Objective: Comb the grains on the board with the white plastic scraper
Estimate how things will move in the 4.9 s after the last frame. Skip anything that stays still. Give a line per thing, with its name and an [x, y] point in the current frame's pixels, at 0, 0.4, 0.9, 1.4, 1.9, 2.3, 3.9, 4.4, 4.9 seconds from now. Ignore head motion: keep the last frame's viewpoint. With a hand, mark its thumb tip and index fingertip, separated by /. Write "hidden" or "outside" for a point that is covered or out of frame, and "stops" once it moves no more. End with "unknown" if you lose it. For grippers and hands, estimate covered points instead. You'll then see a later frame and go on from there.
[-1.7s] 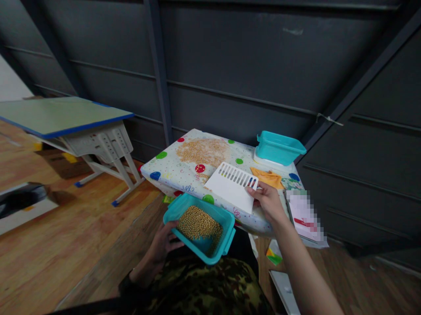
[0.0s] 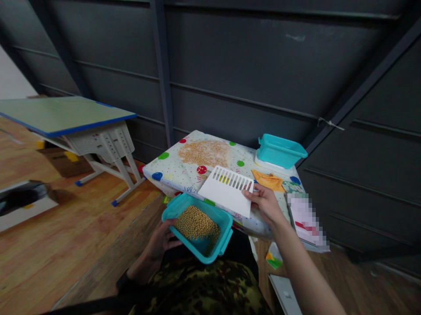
white slotted plastic scraper: [227, 190] [235, 177] [231, 182] [227, 184] [230, 177] [229, 177] [229, 173] [225, 172] [223, 175]
teal plastic tub of soybeans: [197, 227] [197, 227] [196, 226] [196, 226] [196, 226] [192, 224] hidden hidden [190, 222]
right hand: [242, 191]/[243, 189] [245, 180]/[248, 178] [241, 186]/[245, 185] [237, 186]/[241, 186] [240, 182]/[243, 180] [238, 179]/[241, 177] [237, 175]/[240, 174] [233, 174]/[237, 173] [233, 177]/[236, 176]

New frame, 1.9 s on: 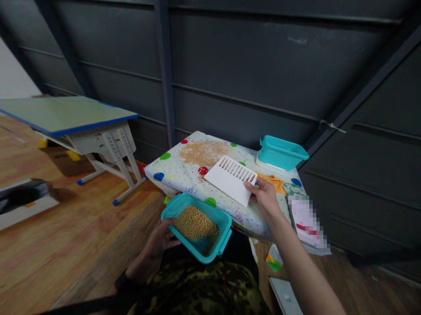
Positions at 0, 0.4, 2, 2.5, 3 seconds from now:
right hand: [241, 183]/[244, 181] [239, 181]/[242, 179] [238, 177]/[241, 175] [234, 175]/[238, 174] [234, 178]/[237, 177]

